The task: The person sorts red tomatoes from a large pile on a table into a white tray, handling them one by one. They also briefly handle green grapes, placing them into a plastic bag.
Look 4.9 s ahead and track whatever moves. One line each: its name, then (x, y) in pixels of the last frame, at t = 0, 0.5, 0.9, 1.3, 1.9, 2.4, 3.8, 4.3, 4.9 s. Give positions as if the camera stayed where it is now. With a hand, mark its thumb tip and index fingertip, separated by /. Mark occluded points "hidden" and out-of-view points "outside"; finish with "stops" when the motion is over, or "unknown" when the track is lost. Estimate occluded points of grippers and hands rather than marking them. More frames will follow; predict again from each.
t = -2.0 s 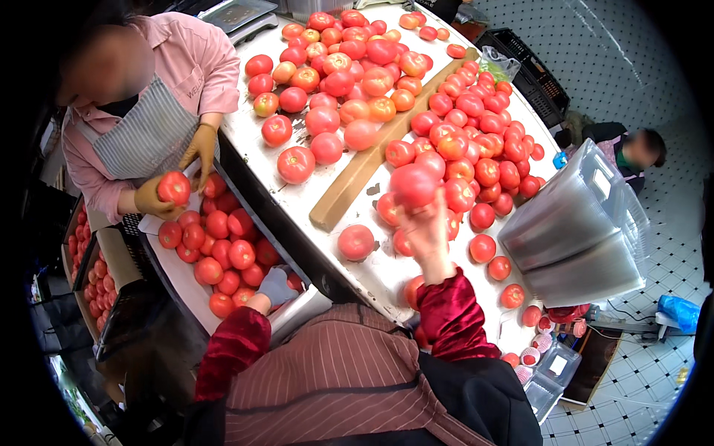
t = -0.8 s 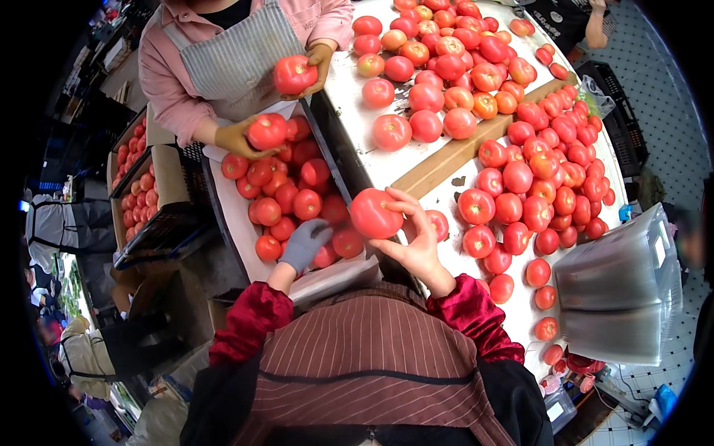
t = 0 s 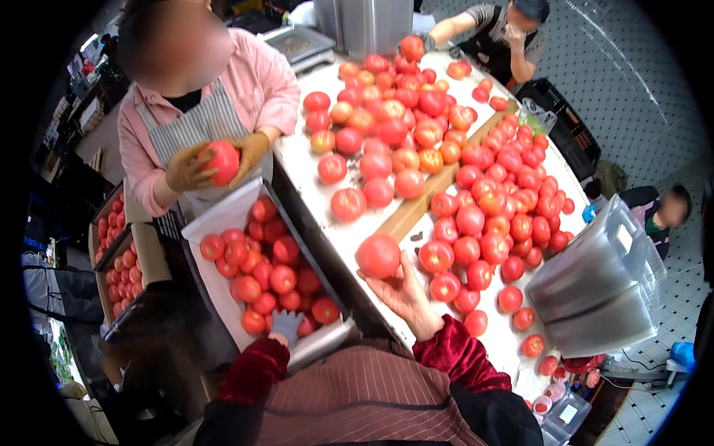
red tomato: (378, 255) (408, 241) (502, 231) hidden hidden hidden hidden hidden hidden
large red tomato: hidden hidden (287, 326) (308, 297) (339, 286) (360, 254) (214, 187) hidden hidden
red tomato: hidden hidden hidden hidden hidden hidden (289, 281) (320, 285) (409, 245)
left hand: (294, 325)/(297, 317) (287, 332)/(291, 321) (291, 328)/(294, 311) (292, 297)/(302, 279) (305, 287)/(321, 286) (318, 299)/(324, 299) (288, 280)/(287, 272) (295, 276)/(327, 284) (319, 285)/(315, 268)
right hand: (402, 250)/(375, 252) (434, 239)/(408, 237) (520, 238)/(504, 229) (518, 211)/(512, 203) (364, 284)/(347, 279) (388, 251)/(356, 258) (357, 282)/(352, 280) (329, 295)/(329, 264) (426, 249)/(417, 242)

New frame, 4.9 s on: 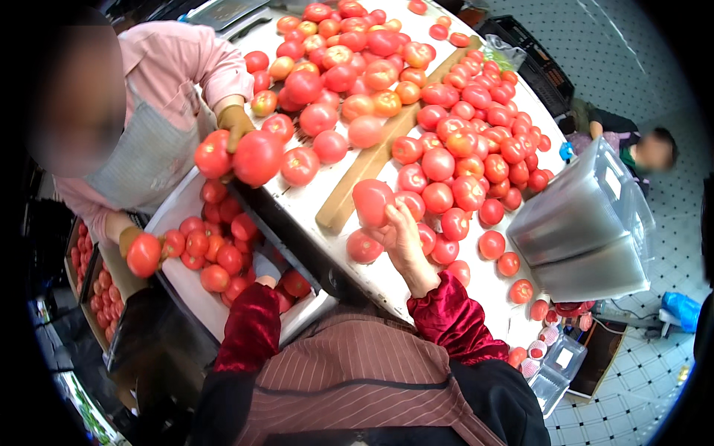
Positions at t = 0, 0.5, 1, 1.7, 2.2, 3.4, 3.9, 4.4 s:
red tomato: (374, 203) (502, 163) hidden hidden hidden hidden hidden hidden
red tomato: hidden (254, 272) (291, 242) (344, 237) (377, 224) hidden (435, 292) (435, 292)
red tomato: hidden hidden hidden hidden hidden (275, 259) (312, 254) (322, 262)
left hand: (290, 255)/(282, 238) (240, 260)/(261, 263) (265, 235)/(284, 227) (283, 247)/(290, 242) (299, 287)/(300, 266) (282, 276)/(283, 243) (283, 239)/(308, 237) (303, 242)/(321, 243)
right hand: (393, 205)/(382, 198) (506, 168)/(506, 167) (408, 201)/(414, 179) (370, 242)/(343, 239) (415, 229)/(380, 229) (420, 225)/(423, 217) (339, 273)/(344, 249) (341, 284)/(351, 262)

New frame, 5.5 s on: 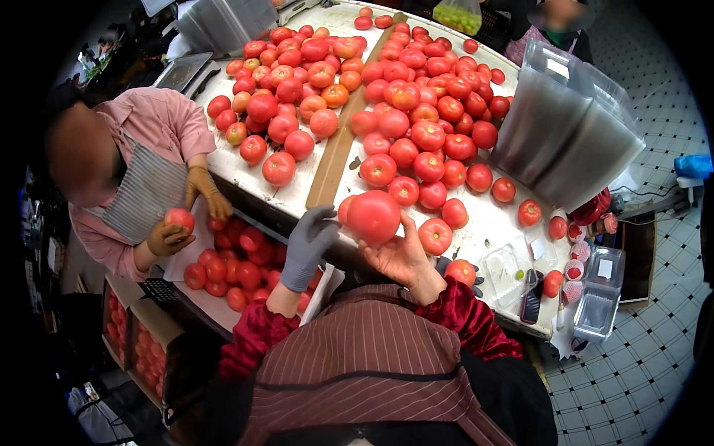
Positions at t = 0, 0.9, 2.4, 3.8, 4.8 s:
red tomato: (374, 216) (349, 217) (344, 167) (349, 155) (349, 155)
single green grape: (520, 274) (520, 274) (520, 274) (524, 276) (478, 336)
left hand: (334, 229)/(330, 207) (336, 205)/(369, 209) (325, 181)/(321, 172) (328, 224)/(322, 211) (390, 283)/(396, 271)
right hand: (402, 209)/(361, 222) (392, 261)/(393, 253) (392, 254)/(382, 265) (524, 281)/(522, 278) (475, 339)/(472, 330)

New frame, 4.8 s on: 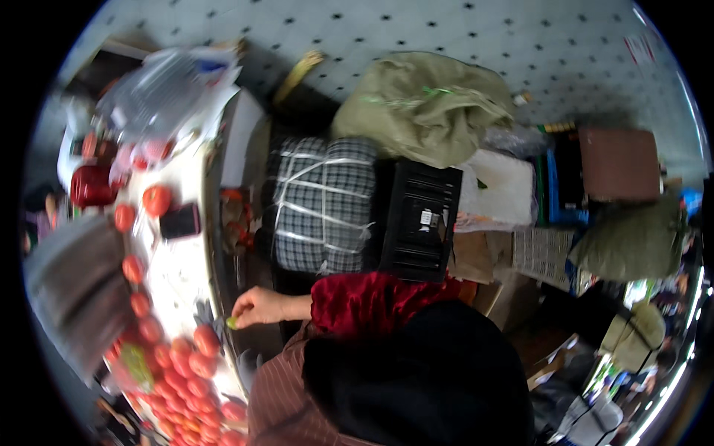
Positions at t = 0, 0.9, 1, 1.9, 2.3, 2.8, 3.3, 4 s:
single green grape: (232, 322) (278, 232) (338, 242) hidden hidden hidden hidden hidden
left hand: (262, 360)/(252, 356) (261, 311)/(252, 305) (270, 333)/(262, 327) (299, 404)/(292, 411) (299, 399)/(296, 400) (299, 397)/(303, 398) (298, 399)/(302, 402) (325, 398)/(317, 408)
right hand: (236, 325)/(235, 321) (288, 246)/(273, 236) (341, 273)/(308, 257) (284, 438)/(285, 434) (277, 431)/(278, 427) (261, 429)/(262, 425) (213, 405)/(210, 408) (274, 410)/(271, 411)

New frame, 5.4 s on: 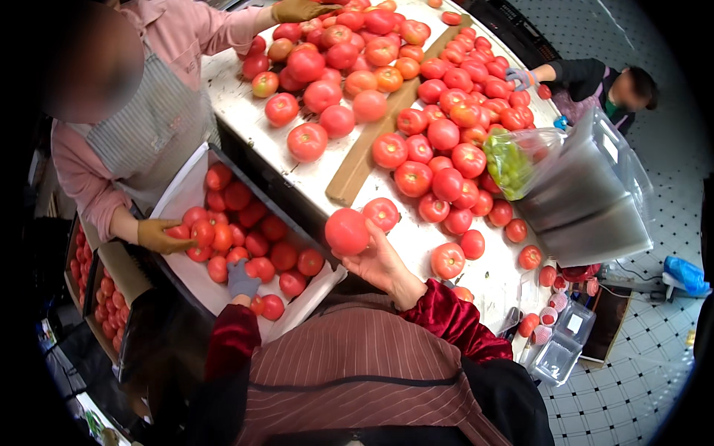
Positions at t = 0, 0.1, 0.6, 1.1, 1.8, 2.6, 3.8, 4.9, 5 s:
red tomato: (347, 231) (364, 234) (405, 226) (412, 223) stops
red tomato: (260, 270) (249, 269) (304, 236) (339, 244) (337, 248) (334, 247) (250, 381) hidden hidden
left hand: (258, 279)/(246, 259) (255, 271)/(247, 257) (289, 237)/(302, 223) (308, 235)/(327, 228) (309, 241)/(324, 229) (309, 239)/(325, 230) (247, 389)/(245, 383) (268, 256)/(269, 251) (272, 255)/(274, 249)
right hand: (371, 221)/(347, 228) (389, 226)/(370, 228) (410, 238)/(428, 217) (339, 276)/(356, 220) (336, 282)/(352, 240) (335, 278)/(350, 226) (276, 297)/(270, 293) (358, 303)/(346, 298) (364, 307)/(347, 302)

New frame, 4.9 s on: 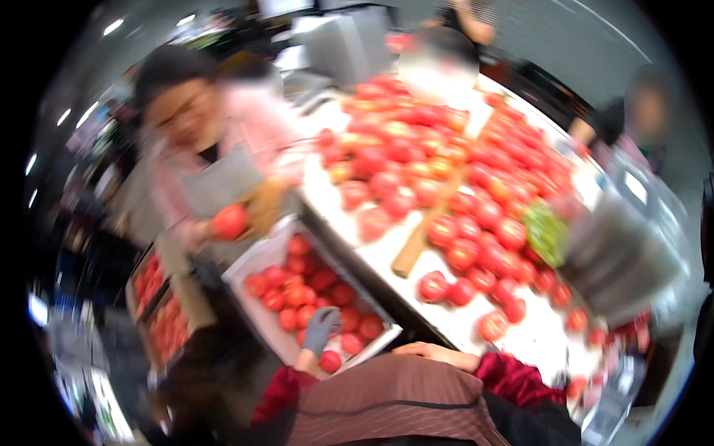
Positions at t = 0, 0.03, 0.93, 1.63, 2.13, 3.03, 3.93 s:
red tomato: (333, 321) (333, 321) (499, 269) stops
clear plastic bag of green grapes: (549, 229) (549, 229) (549, 229) (550, 236) (542, 232) (559, 213) (557, 217)
small bunch of green grapes: hidden hidden hidden hidden (537, 225) (552, 204) (561, 215)
left hand: (333, 313)/(335, 310) (337, 313)/(339, 309) (453, 300)/(452, 298) (556, 200)/(553, 206) (553, 204)/(559, 203) (620, 232)/(616, 232) (591, 179)/(589, 185)
right hand: (404, 358)/(395, 355) (408, 363)/(395, 358) (560, 287)/(563, 285) (576, 260)/(579, 261) (538, 235)/(547, 228) (574, 205)/(559, 197) (566, 207)/(566, 206)

